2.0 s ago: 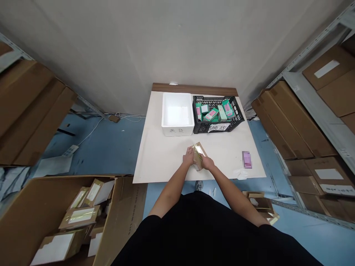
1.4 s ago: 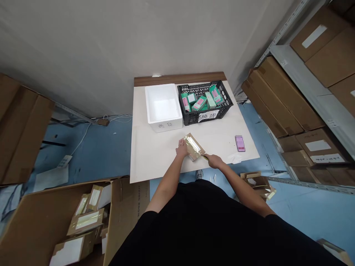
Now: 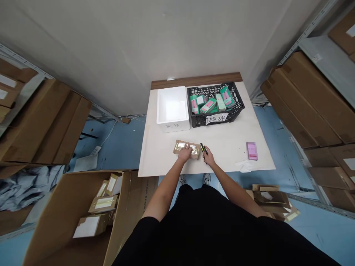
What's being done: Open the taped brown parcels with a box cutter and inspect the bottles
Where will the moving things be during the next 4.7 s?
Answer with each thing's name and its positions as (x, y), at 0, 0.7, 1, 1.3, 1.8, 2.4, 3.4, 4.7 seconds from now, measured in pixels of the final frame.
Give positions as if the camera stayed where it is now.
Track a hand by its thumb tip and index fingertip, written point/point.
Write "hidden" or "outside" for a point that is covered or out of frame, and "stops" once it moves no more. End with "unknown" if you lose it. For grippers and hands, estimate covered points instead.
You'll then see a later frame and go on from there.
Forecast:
taped brown cardboard parcel: (187, 149) (187, 149) (187, 149) (187, 149) (187, 149) (197, 149) (194, 147) (197, 147)
yellow and black box cutter: (202, 148) (203, 156) (202, 157) (201, 157) (207, 156) (205, 133) (212, 143) (209, 150)
left hand: (190, 158)/(193, 151) (192, 157)/(193, 150) (191, 157)/(193, 150) (191, 157)/(193, 150) (190, 153)/(191, 144) (189, 158)/(189, 154) (199, 154)/(198, 145) (192, 146)/(191, 141)

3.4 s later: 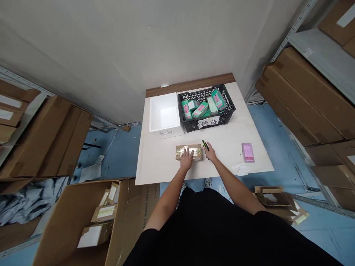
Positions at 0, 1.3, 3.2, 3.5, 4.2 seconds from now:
taped brown cardboard parcel: (189, 152) (191, 152) (167, 153) (171, 153) (171, 153)
yellow and black box cutter: (206, 146) (203, 154) (171, 161) (171, 157) (171, 149)
left hand: (194, 158)/(193, 149) (186, 152)/(185, 146) (164, 161)/(165, 144) (170, 162)/(169, 146) (173, 162)/(170, 147)
right hand: (203, 147)/(206, 142) (196, 156)/(205, 151) (167, 158)/(170, 159) unknown

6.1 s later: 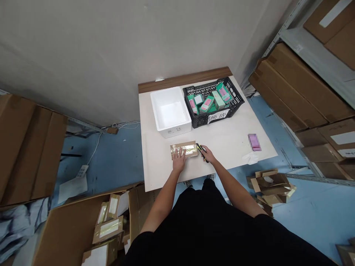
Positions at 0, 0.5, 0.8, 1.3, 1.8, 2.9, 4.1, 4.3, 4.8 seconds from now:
taped brown cardboard parcel: (184, 151) (184, 151) (185, 150) (188, 151) (189, 151) (188, 149) (190, 153) (188, 155) (187, 155)
yellow and black box cutter: (201, 151) (204, 154) (205, 152) (199, 138) (201, 153) (206, 153) (223, 147) stops
left hand: (186, 157)/(185, 149) (186, 157)/(185, 150) (188, 152)/(185, 145) (185, 160)/(182, 153) (187, 157)/(192, 150) (192, 155)/(191, 147) (187, 154)/(180, 150) (187, 157)/(179, 156) (184, 156)/(179, 157)
right hand: (200, 150)/(200, 146) (204, 156)/(202, 151) (201, 153)/(205, 148) (192, 141)/(200, 136) (196, 157)/(202, 149) (205, 153)/(204, 149) unknown

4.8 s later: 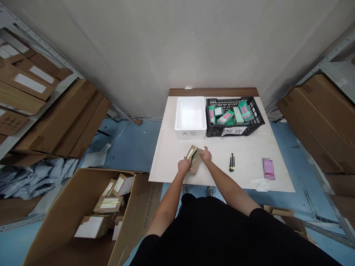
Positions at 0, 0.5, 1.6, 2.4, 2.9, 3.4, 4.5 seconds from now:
taped brown cardboard parcel: (194, 159) (192, 160) (185, 163) (188, 163) (187, 163) (189, 164) (184, 154)
green and pink product box: hidden (180, 162) (180, 162) (180, 162) (180, 162) (180, 162) (172, 152)
left hand: (191, 159)/(186, 158) (188, 157)/(186, 164) (181, 158)/(175, 147) (181, 161)/(183, 158) (184, 171)/(183, 175) (186, 177)/(186, 172) (181, 166)/(183, 163)
right hand: (200, 153)/(205, 148) (199, 153)/(203, 149) (187, 162)/(197, 152) (198, 162)/(202, 158) (193, 163)/(189, 160) (195, 156)/(190, 146) (182, 162)/(185, 149)

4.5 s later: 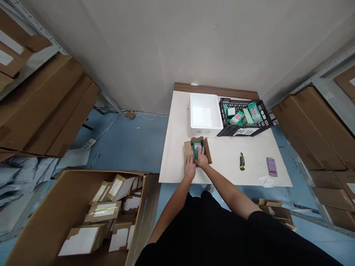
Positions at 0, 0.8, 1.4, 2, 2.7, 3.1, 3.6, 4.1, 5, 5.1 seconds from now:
green and pink product box: (197, 151) (228, 149) (235, 158) (233, 156) (230, 151) (228, 151) (225, 152) (224, 153) (242, 158) (242, 158)
white bottle with metal cap: hidden hidden hidden hidden hidden hidden (221, 150) (237, 141) (247, 129) (247, 130)
left hand: (195, 165)/(196, 162) (193, 165)/(192, 159) (224, 160)/(223, 154) (223, 157)/(223, 147) (220, 145)/(218, 141) (219, 148)/(220, 144) (221, 157)/(220, 146) (220, 158)/(218, 145) (258, 124)/(235, 100) (258, 123)/(235, 100)
right hand: (196, 161)/(198, 147) (224, 156)/(225, 145) (228, 153)/(224, 156) (227, 163)/(225, 152) (223, 154)/(224, 150) (224, 152)/(226, 145) (220, 153)/(222, 150) (237, 139)/(241, 135) (247, 143)/(252, 119) (247, 143)/(253, 119)

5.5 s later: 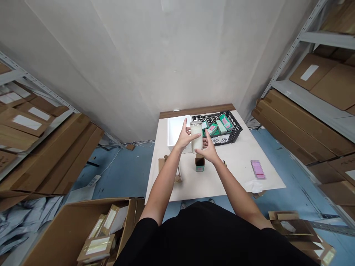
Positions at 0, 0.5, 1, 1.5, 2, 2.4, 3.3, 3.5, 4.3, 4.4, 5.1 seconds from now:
green and pink product box: (200, 164) (200, 164) (200, 164) (200, 165) (200, 163) (199, 164) (198, 163) (198, 163) (215, 119) (217, 115) (214, 122)
white bottle with metal cap: (196, 137) (198, 137) (199, 140) (198, 153) (199, 159) (199, 164) hidden hidden hidden hidden hidden
left hand: (199, 134)/(184, 118) (199, 132)/(188, 117) (197, 130)/(193, 119) (200, 150)/(197, 140) (201, 162)/(201, 155) (199, 161)/(196, 157) (199, 169)/(199, 163) (199, 167)/(198, 159) (212, 124)/(208, 119) (214, 118)/(209, 113) (175, 144)/(172, 138)
right hand: (194, 150)/(206, 129) (194, 150)/(205, 130) (195, 151)/(207, 132) (204, 160)/(205, 155) (203, 162)/(205, 166) (204, 163)/(204, 164) (203, 166)/(202, 164) (202, 167)/(201, 161) (216, 121)/(216, 118) (220, 114)/(220, 110) (181, 144)/(178, 138)

